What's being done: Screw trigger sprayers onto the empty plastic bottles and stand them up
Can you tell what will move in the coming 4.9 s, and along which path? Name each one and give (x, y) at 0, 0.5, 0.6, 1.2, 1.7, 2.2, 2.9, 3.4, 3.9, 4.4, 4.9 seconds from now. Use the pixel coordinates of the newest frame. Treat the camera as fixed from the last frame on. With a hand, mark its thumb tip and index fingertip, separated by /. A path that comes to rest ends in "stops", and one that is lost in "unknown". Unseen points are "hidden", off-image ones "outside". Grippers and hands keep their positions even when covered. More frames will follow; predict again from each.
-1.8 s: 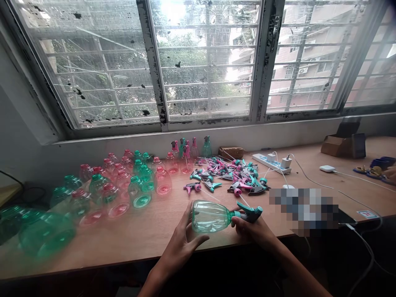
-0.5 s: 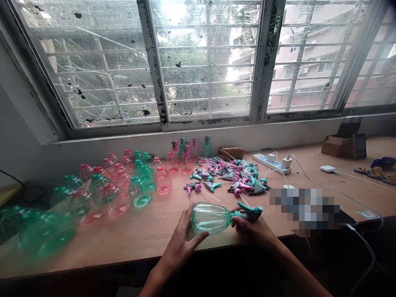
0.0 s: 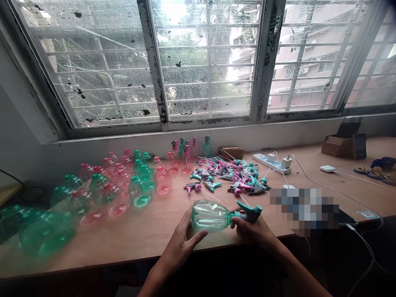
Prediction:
left hand: (205, 229)/(198, 200) (206, 232)/(196, 201) (207, 234)/(194, 199) (207, 232)/(195, 199) (207, 235)/(197, 201) (209, 235)/(200, 203) (206, 233)/(195, 200) (206, 233)/(196, 201) (203, 228)/(197, 203) (200, 223)/(198, 208) (200, 225)/(198, 209)

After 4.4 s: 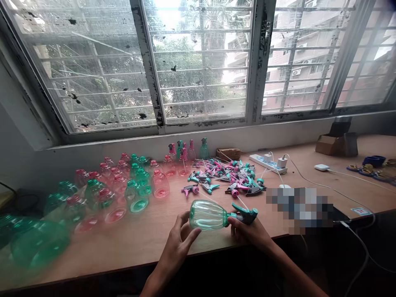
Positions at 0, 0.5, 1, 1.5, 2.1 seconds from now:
clear green plastic bottle: (209, 215) (208, 216) (208, 217) (206, 219) (203, 228)
teal and grey trigger sprayer: (245, 215) (246, 217) (246, 218) (243, 222) (242, 233)
right hand: (228, 217)/(229, 224) (229, 218)/(228, 221) (228, 223)/(231, 227) (226, 224)/(231, 229) (224, 233)/(223, 223)

